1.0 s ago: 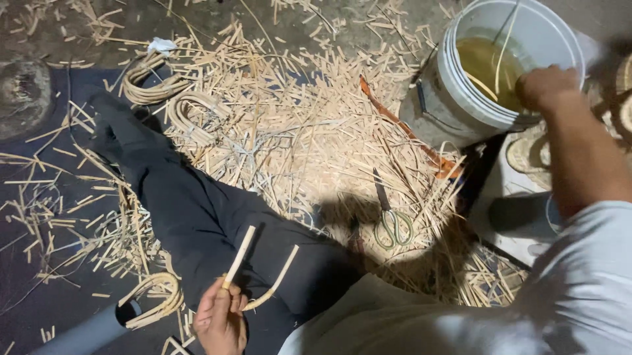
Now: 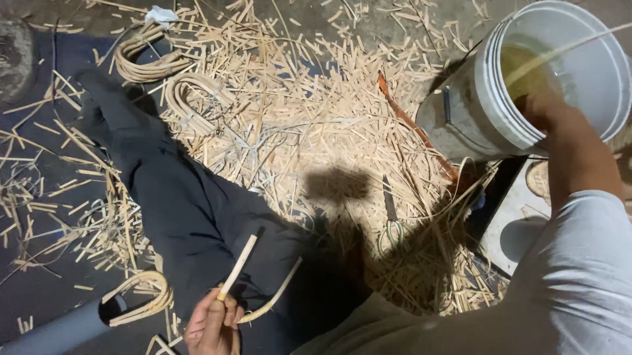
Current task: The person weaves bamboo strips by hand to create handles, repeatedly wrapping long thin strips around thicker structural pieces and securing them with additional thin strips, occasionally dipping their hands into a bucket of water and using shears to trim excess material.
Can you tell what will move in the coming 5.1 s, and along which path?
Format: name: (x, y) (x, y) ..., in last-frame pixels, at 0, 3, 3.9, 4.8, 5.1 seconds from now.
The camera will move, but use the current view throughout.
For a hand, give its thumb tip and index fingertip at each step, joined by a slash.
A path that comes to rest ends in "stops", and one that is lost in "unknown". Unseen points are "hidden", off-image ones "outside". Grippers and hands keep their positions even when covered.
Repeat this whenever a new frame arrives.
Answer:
U-shaped bamboo handle: (221, 298) (228, 280) (252, 269) stops
left hand: (215, 304)/(220, 290) (219, 288)/(229, 264) (258, 265)/(258, 257) (256, 266)/(258, 251) (254, 271)/(255, 259)

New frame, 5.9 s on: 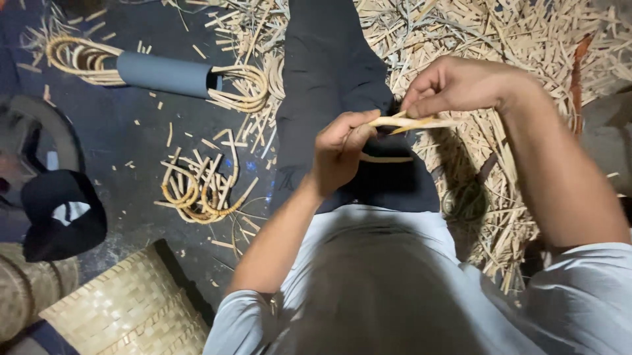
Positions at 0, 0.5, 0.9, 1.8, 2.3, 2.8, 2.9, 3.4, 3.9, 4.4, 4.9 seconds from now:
U-shaped bamboo handle: (371, 125) (349, 117) (340, 113) (346, 131) (386, 142) (364, 134) (362, 132) (246, 95) (314, 133) (326, 128) (347, 128)
long thin bamboo strip: hidden hidden hidden (553, 87) (365, 89) (343, 104) (321, 100) (254, 83) (331, 120) (309, 118) (326, 120)
left hand: (367, 128)/(375, 116) (345, 117)/(349, 109) (336, 115)/(335, 105) (343, 130)/(345, 123) (386, 132)/(392, 134) (361, 135)/(372, 124) (357, 135)/(366, 121) (242, 100)/(248, 81) (305, 134)/(312, 118) (315, 131)/(326, 117) (334, 131)/(346, 117)
right hand: (412, 116)/(405, 117) (380, 154)/(373, 152) (394, 149)/(392, 140) (553, 127)/(550, 126) (431, 145)/(430, 137) (408, 147)/(401, 133) (415, 146)/(408, 133) (544, 121)/(543, 115) (447, 80)/(423, 70) (439, 108)/(430, 104) (395, 105)/(383, 100)

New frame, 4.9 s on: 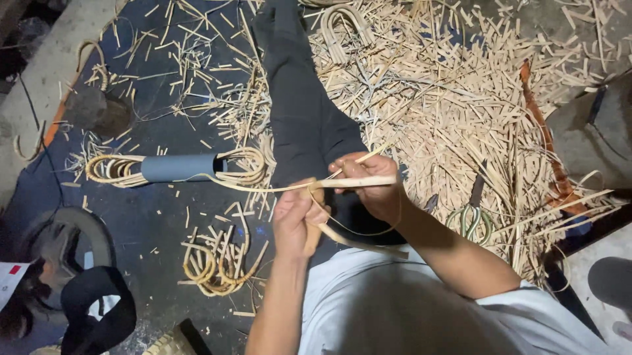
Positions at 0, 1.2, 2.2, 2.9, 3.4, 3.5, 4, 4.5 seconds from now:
U-shaped bamboo handle: (314, 189) (319, 182) (335, 179) (346, 183) (348, 186) stops
long thin bamboo strip: (296, 186) (343, 193) (361, 196) (370, 210) (370, 215) (369, 217) stops
left hand: (304, 194)/(312, 181) (318, 186)/(320, 174) (334, 181)/(338, 170) (341, 185)/(349, 174) (343, 190)/(352, 179) (344, 191)/(353, 180) (343, 195)/(349, 181) (345, 197)/(346, 186)
right hand: (348, 165)/(339, 163) (436, 175)/(430, 162) (403, 172)/(397, 174) (365, 194)/(364, 192) (364, 193)/(362, 199) (363, 193)/(361, 201) (361, 193)/(357, 201) (364, 195)/(365, 202)

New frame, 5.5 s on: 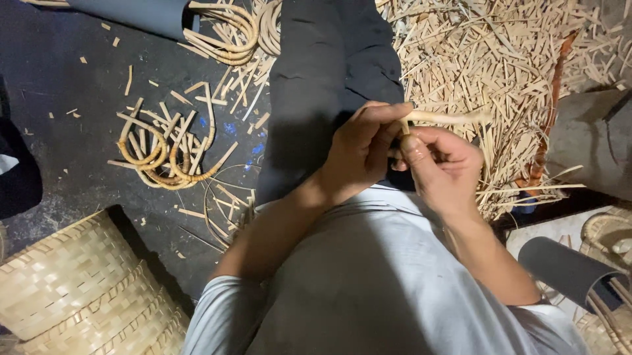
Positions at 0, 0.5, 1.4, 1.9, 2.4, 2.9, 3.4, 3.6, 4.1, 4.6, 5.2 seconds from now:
U-shaped bamboo handle: (403, 118) (389, 112) (403, 159) (434, 181) (406, 104) (402, 110) (389, 100) (396, 108) (394, 107) (402, 120) (397, 111)
long thin bamboo strip: (407, 134) (404, 124) (475, 108) (563, 82) (451, 136) (458, 132) (421, 134) (439, 125) (442, 144) (436, 143) (409, 81)
left hand: (394, 124)/(405, 107) (387, 112)/(395, 95) (404, 149)/(403, 167) (432, 180)/(431, 176) (415, 124)/(445, 98) (414, 123)/(442, 100) (399, 109)/(411, 92) (400, 111)/(408, 94) (405, 118)/(415, 96) (407, 124)/(411, 107) (395, 117)/(403, 105)
right hand: (409, 141)/(402, 138) (406, 130)/(402, 120) (422, 147)/(421, 133) (469, 143)/(464, 127) (477, 170)/(481, 149) (456, 144)/(473, 132) (439, 160)/(432, 148) (454, 150)/(449, 136) (439, 168)/(440, 154) (432, 142)/(422, 143) (419, 144)/(415, 158)

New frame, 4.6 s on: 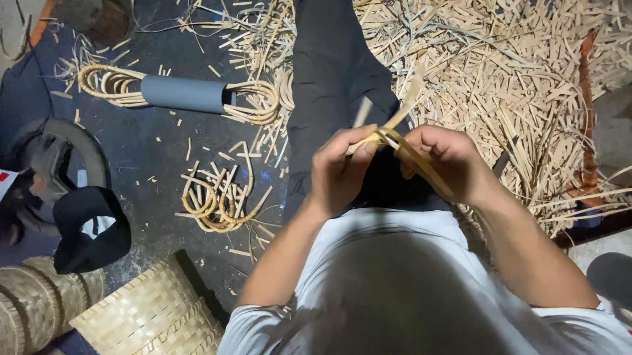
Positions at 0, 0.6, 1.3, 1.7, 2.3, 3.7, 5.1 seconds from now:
U-shaped bamboo handle: (365, 141) (369, 136) (371, 143) (370, 147) (376, 168) (381, 159) (363, 167)
long thin bamboo strip: (413, 156) (373, 113) (370, 120) (367, 126) (417, 206) (421, 180) (397, 189)
left hand: (369, 143)/(371, 130) (367, 140)/(376, 131) (368, 144)/(378, 141) (365, 145)/(373, 148) (382, 171)/(373, 156) (380, 162)/(385, 152) (365, 175)/(361, 158)
right hand: (408, 155)/(402, 158) (394, 158)/(396, 170) (394, 160)/(394, 171) (387, 162)/(388, 173) (430, 117)/(423, 117) (390, 156)/(394, 178) (386, 181)/(372, 175)

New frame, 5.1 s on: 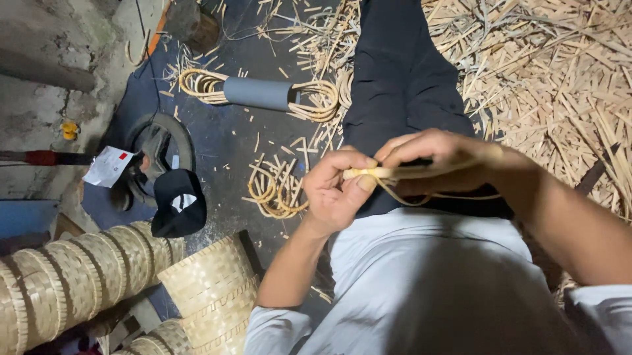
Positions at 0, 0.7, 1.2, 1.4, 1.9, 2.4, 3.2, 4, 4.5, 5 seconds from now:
U-shaped bamboo handle: (367, 174) (376, 185) (359, 167) (368, 170) (365, 163) (362, 170) (368, 164) (373, 164) (365, 158) (398, 159)
long thin bamboo strip: (410, 197) (398, 162) (411, 130) (404, 168) (384, 176) (384, 159) (385, 160) (385, 144) (392, 130) (428, 133)
left hand: (369, 180)/(367, 165) (383, 187)/(379, 174) (370, 169)/(359, 162) (368, 167)/(364, 160) (371, 168)/(365, 162) (368, 168)/(356, 160) (367, 165)/(365, 150) (372, 165)/(367, 154) (362, 163)/(360, 149) (386, 161)/(389, 151)
right hand: (397, 189)/(387, 182) (379, 167)/(383, 166) (390, 167)/(390, 163) (392, 190)/(397, 184) (390, 165)/(378, 173) (389, 168)/(394, 185) (390, 165)/(391, 178) (392, 168)/(385, 163) (386, 167)/(382, 164) (409, 168)/(408, 165)

